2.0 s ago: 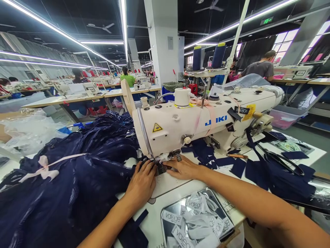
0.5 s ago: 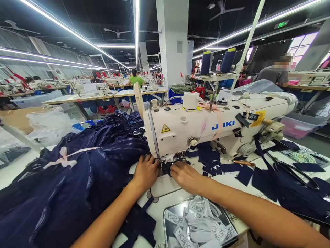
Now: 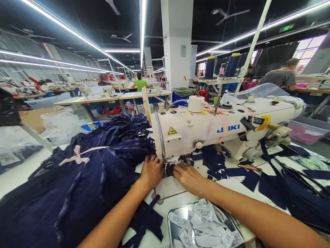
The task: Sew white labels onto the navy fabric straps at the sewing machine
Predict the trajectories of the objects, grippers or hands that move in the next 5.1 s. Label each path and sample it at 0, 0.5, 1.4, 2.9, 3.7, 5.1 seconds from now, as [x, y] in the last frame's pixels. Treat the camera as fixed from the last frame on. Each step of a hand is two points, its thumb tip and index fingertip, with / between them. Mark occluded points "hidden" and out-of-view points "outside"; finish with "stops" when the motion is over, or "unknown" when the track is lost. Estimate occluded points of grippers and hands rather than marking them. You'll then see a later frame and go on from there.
navy fabric strap: [170, 169] [172, 172] [173, 169] [105, 206] [140, 195] [137, 153]
left hand: [164, 168]/[166, 166] [164, 173]/[165, 169] [161, 171]/[164, 166] [89, 218]/[96, 225] outside outside/[99, 242]
right hand: [181, 177]/[177, 178] [184, 171]/[174, 171] [184, 162]/[182, 165] [90, 217]/[92, 212] [135, 190]/[136, 188] [132, 163]/[135, 152]

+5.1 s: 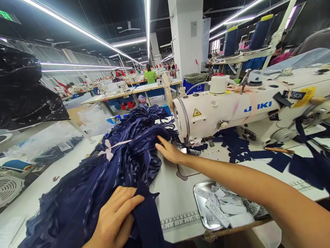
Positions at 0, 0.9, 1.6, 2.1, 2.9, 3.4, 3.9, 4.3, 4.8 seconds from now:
navy fabric strap: [147, 207] [157, 215] [157, 219] [173, 210] [181, 162] [193, 165] [185, 166] [180, 172] [183, 170]
white printed label: hidden hidden hidden hidden [218, 183] [220, 165] [201, 178] [187, 167] [186, 167]
left hand: [124, 207]/[142, 198] [132, 200]/[148, 180] [135, 235]/[141, 233] [163, 200]/[171, 196] [186, 164]/[183, 167] [200, 162]/[200, 166] [193, 163]/[190, 167] [190, 162]/[189, 170] [192, 164]/[189, 169]
right hand: [155, 144]/[156, 136] [166, 221]/[165, 218] [157, 178]/[167, 185] [181, 213]/[181, 213] [222, 182]/[220, 181] [223, 159]/[225, 161] [202, 167]/[204, 168] [188, 159]/[191, 161] [189, 161]/[190, 160]

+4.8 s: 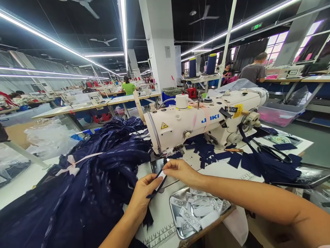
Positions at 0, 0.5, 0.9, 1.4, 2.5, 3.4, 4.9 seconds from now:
navy fabric strap: [157, 185] [161, 182] [163, 186] [158, 182] [161, 177] [168, 173] [169, 168]
white printed label: [160, 180] [164, 176] [168, 183] [162, 177] hidden [168, 175] hidden
left hand: [165, 177]/[163, 182] [167, 179]/[164, 184] [170, 182]/[165, 187] [166, 177]/[163, 181] [162, 176]/[164, 181] [166, 180]/[165, 184] [167, 177]/[170, 178]
right hand: [163, 173]/[165, 173] [165, 176]/[168, 176] [172, 177]/[173, 175] [178, 168]/[177, 169] [184, 158]/[184, 155] [173, 175]/[174, 170] [173, 168]/[173, 172]

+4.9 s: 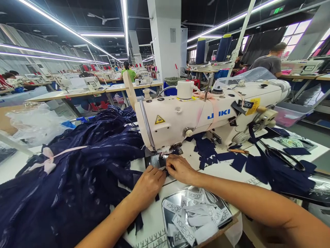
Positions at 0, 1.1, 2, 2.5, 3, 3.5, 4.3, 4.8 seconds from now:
navy fabric strap: [163, 167] [162, 163] [161, 160] [163, 159] [158, 161] stops
left hand: [160, 178]/[164, 178] [161, 180]/[165, 182] [163, 172]/[166, 174] [163, 169]/[167, 170] [138, 169]/[147, 165] [158, 166]/[160, 165] [150, 169]/[153, 164] [148, 168]/[155, 164]
right hand: [168, 167]/[168, 171] [172, 169]/[166, 169] [172, 162]/[163, 161] [171, 159]/[162, 159] [169, 172]/[164, 166] [169, 168]/[162, 165] stops

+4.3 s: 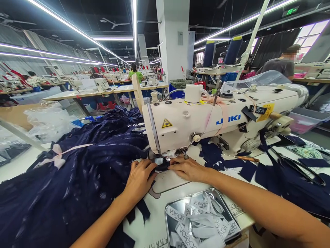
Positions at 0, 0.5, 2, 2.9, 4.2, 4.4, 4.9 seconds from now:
navy fabric strap: [162, 166] [163, 165] [165, 164] [165, 164] [164, 161] [165, 162] [168, 163]
left hand: [154, 172]/[158, 166] [152, 170]/[159, 166] [163, 167]/[164, 170] [160, 175]/[167, 173] [154, 169]/[158, 164] [153, 169]/[157, 161] [156, 166]/[162, 159]
right hand: [174, 170]/[168, 171] [174, 171]/[168, 171] [174, 168]/[168, 170] [175, 172]/[168, 171] [173, 166]/[170, 159] [174, 170]/[174, 164] [181, 170]/[179, 173]

